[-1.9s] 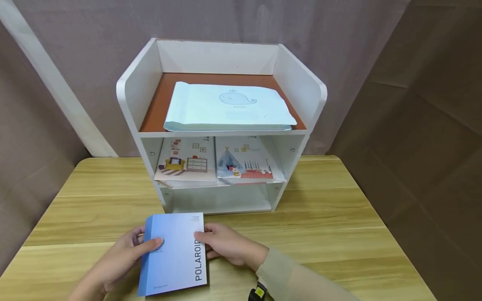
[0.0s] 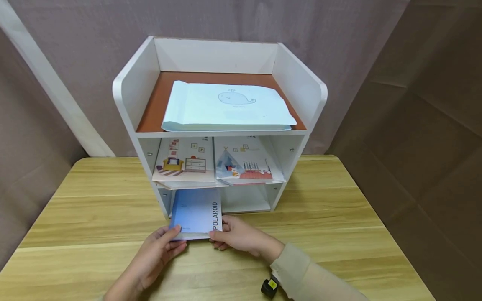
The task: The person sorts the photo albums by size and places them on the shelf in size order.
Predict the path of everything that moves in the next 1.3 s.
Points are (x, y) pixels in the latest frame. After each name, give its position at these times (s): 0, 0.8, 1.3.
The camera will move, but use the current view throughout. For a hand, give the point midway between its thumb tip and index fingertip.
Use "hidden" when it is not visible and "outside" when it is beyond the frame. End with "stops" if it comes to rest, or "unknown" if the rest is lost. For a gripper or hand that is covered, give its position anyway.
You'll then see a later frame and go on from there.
small blue Polaroid photo album: (197, 211) (193, 202) (193, 198)
left hand: (190, 226) (186, 220) (187, 215)
right hand: (218, 229) (217, 223) (217, 218)

